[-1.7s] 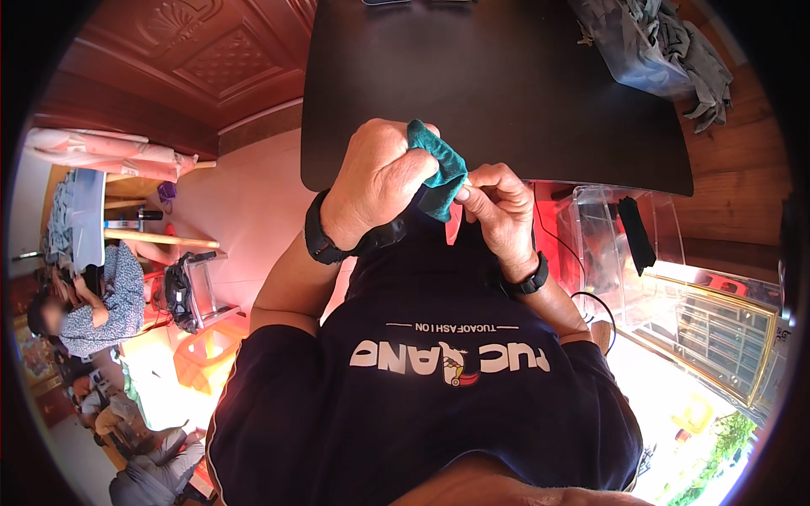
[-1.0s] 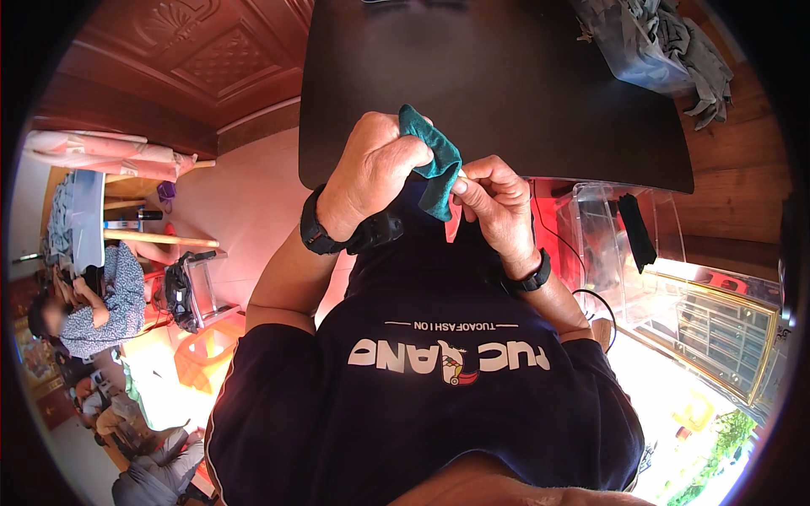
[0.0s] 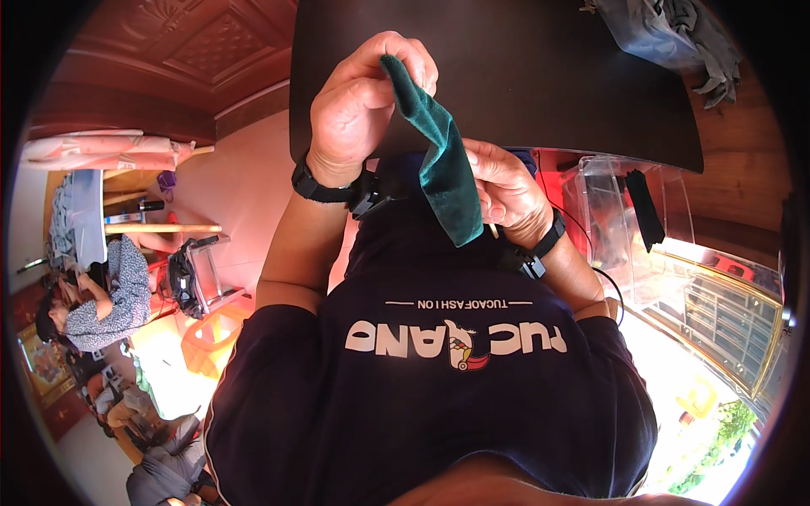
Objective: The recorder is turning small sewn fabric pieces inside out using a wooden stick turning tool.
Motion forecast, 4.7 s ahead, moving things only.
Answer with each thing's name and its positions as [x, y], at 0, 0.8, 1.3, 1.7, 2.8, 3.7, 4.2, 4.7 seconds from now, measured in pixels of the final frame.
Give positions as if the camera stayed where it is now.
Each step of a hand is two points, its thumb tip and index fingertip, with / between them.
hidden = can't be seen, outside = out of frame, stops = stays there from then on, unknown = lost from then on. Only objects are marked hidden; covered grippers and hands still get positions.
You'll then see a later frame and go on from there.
teal velvet fabric strip: [440, 143] [450, 143] [459, 131] [481, 121] [489, 118] [476, 129] [475, 126] [476, 134]
thin wooden stick: [482, 206] [479, 195] hidden hidden hidden [478, 172] [481, 167] [484, 162]
left hand: [382, 85]/[410, 84] [396, 83]/[430, 79] [403, 74]/[421, 84] [440, 77]/[476, 66] [458, 118]/[457, 132] [438, 101]/[465, 74] [449, 107]/[452, 122] [454, 123]/[459, 137]
right hand: [468, 146]/[446, 168] [476, 159]/[463, 172] [485, 154]/[470, 159] [498, 145]/[479, 153] [505, 158]/[481, 161] [491, 166]/[467, 178] [489, 159]/[479, 153] [478, 170]/[479, 165]

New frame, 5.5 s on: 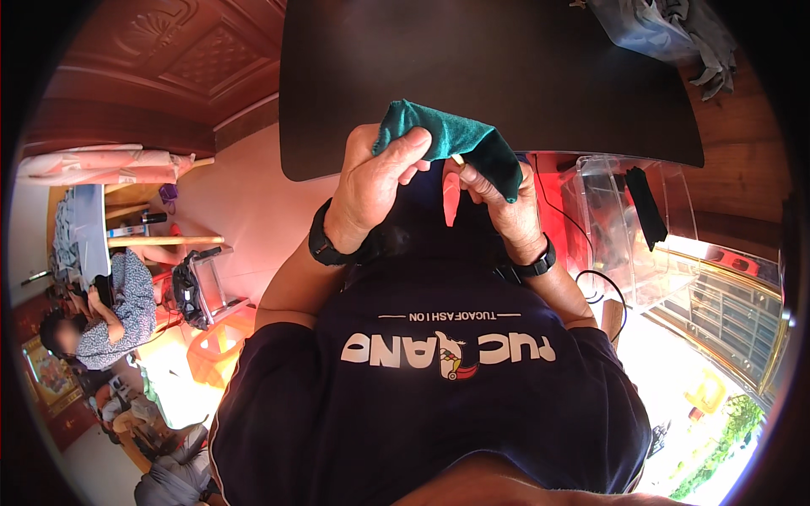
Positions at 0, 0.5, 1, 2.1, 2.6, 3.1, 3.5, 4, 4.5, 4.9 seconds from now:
teal velvet fabric strip: [453, 135] [443, 142] [415, 96] [427, 106] [431, 114] [414, 114] [410, 114] [409, 119] [414, 126] [404, 125]
thin wooden stick: [461, 162] [454, 165] [447, 142] [447, 147] [450, 157] [442, 158] [443, 152] [447, 155] stops
left hand: [420, 129]/[423, 157] [404, 135]/[403, 140] [361, 107]/[387, 121] [393, 79]/[413, 88] [411, 95]/[430, 101] [383, 95]/[405, 98] [370, 94]/[383, 93] [380, 97]/[395, 97] [393, 114]/[396, 125] [381, 105]/[391, 111]
right hand: [463, 177]/[461, 173] [459, 181]/[457, 172] [460, 156]/[449, 164] [452, 167]/[437, 148] [449, 171]/[439, 149] [445, 174]/[436, 165] [445, 170]/[439, 165] stops

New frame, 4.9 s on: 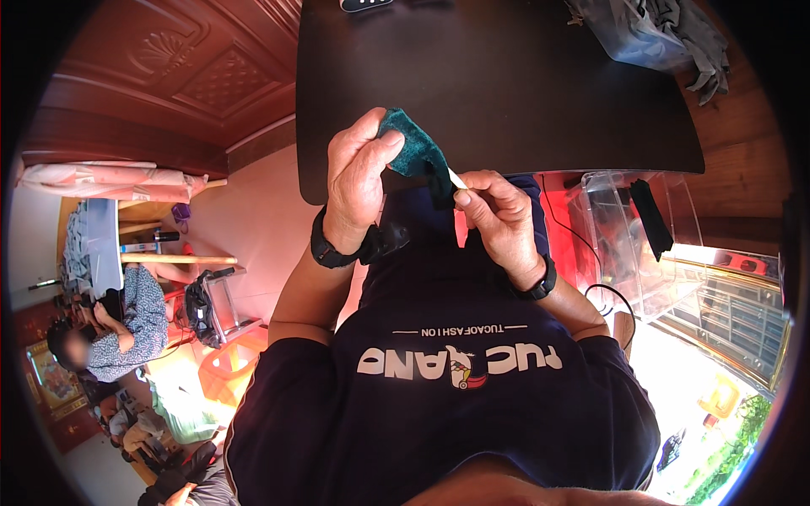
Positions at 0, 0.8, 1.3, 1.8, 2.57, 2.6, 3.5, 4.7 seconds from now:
teal velvet fabric strip: [418, 152] [417, 155] [414, 158] [420, 166] [424, 174] [424, 174] [425, 171] [410, 162]
thin wooden stick: [457, 182] [461, 182] [458, 187] [456, 194] [453, 201] [453, 202] [455, 198] [488, 186]
left hand: [395, 133]/[404, 139] [385, 141]/[405, 127] [383, 149]/[390, 153] [399, 158]/[405, 153] [408, 175]/[399, 183] [408, 174]/[398, 182] [407, 166]/[410, 168] [378, 146]/[369, 166]
right hand: [458, 197]/[453, 186] [460, 198]/[455, 183] [455, 203]/[459, 196] [456, 208]/[454, 204] [458, 210]/[452, 212] [460, 210]/[453, 214] [463, 205]/[447, 207] [487, 201]/[496, 207]

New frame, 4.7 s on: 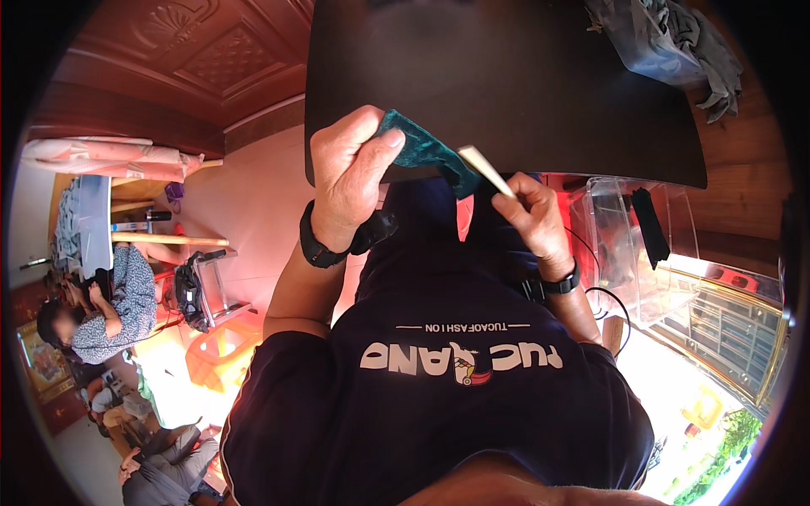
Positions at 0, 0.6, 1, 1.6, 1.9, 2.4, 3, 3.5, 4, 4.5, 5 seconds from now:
teal velvet fabric strip: [428, 151] [442, 152] [447, 165] [426, 150] [417, 98] [473, 57] [466, 107] [438, 109] [442, 120] [463, 120] [459, 124]
thin wooden stick: [497, 181] [480, 110] [497, 114] [460, 131] [536, 56] [530, 57] [547, 64] stops
left hand: [397, 131]/[385, 151] [433, 163]/[420, 164] [448, 172]/[419, 174] [402, 109]/[421, 117] [371, 50]/[390, 57] [403, 24]/[423, 31] [454, 132]/[459, 91] [403, 143]/[405, 90] [392, 189]/[406, 138] [422, 169]/[415, 114] [421, 174]/[412, 112]
right hand: [495, 196]/[504, 203] [443, 173]/[446, 147] [442, 179]/[451, 170] [448, 170]/[441, 144] [514, 79]/[510, 69] [541, 63]/[535, 45] [518, 114]/[517, 77] [463, 176]/[480, 108] [485, 180]/[489, 121] [396, 200]/[413, 118] [506, 190]/[531, 128]

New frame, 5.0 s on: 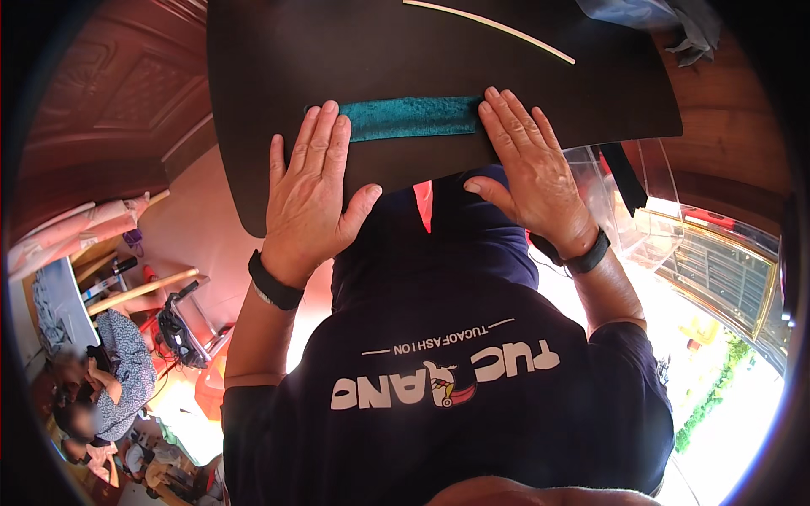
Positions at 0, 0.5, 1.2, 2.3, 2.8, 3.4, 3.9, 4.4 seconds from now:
teal velvet fabric strip: [400, 118] [392, 113] [387, 118] [410, 110] [412, 129] [431, 133] [471, 142] [430, 138]
left hand: [368, 184]/[341, 116] [401, 181]/[389, 111] [369, 186]/[335, 114] [371, 181]/[345, 113] [383, 174]/[379, 131] [422, 171]/[424, 125] [436, 158]/[424, 166] [362, 170]/[371, 196]
right hand: [467, 184]/[487, 105] [374, 201]/[379, 102] [424, 193]/[419, 109] [480, 163]/[488, 91] [472, 162]/[465, 126] [483, 162]/[477, 134] [517, 118]/[508, 113] [500, 79]/[491, 85]

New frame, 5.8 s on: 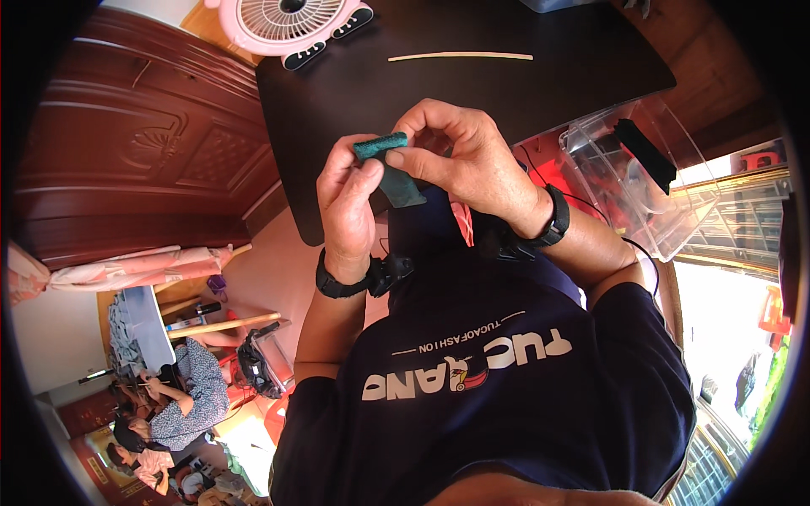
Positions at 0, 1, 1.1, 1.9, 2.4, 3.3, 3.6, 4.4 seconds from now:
teal velvet fabric strip: [389, 162] [428, 141] [453, 135] [668, 112] [654, 129] [649, 144] [632, 135] [649, 149]
left hand: [369, 163]/[381, 142] [438, 195]/[448, 186] [438, 194]/[449, 192] [430, 219]/[443, 232] [425, 228]/[440, 234] [436, 249]/[447, 249] [436, 252]/[446, 250] [434, 246]/[445, 247]
right hand: [395, 159]/[398, 149] [436, 118]/[439, 116] [466, 105]/[467, 103] [706, 99]/[702, 98] [678, 137]/[673, 136] [666, 142]/[678, 149] [643, 163]/[648, 150] [700, 170]/[728, 167]

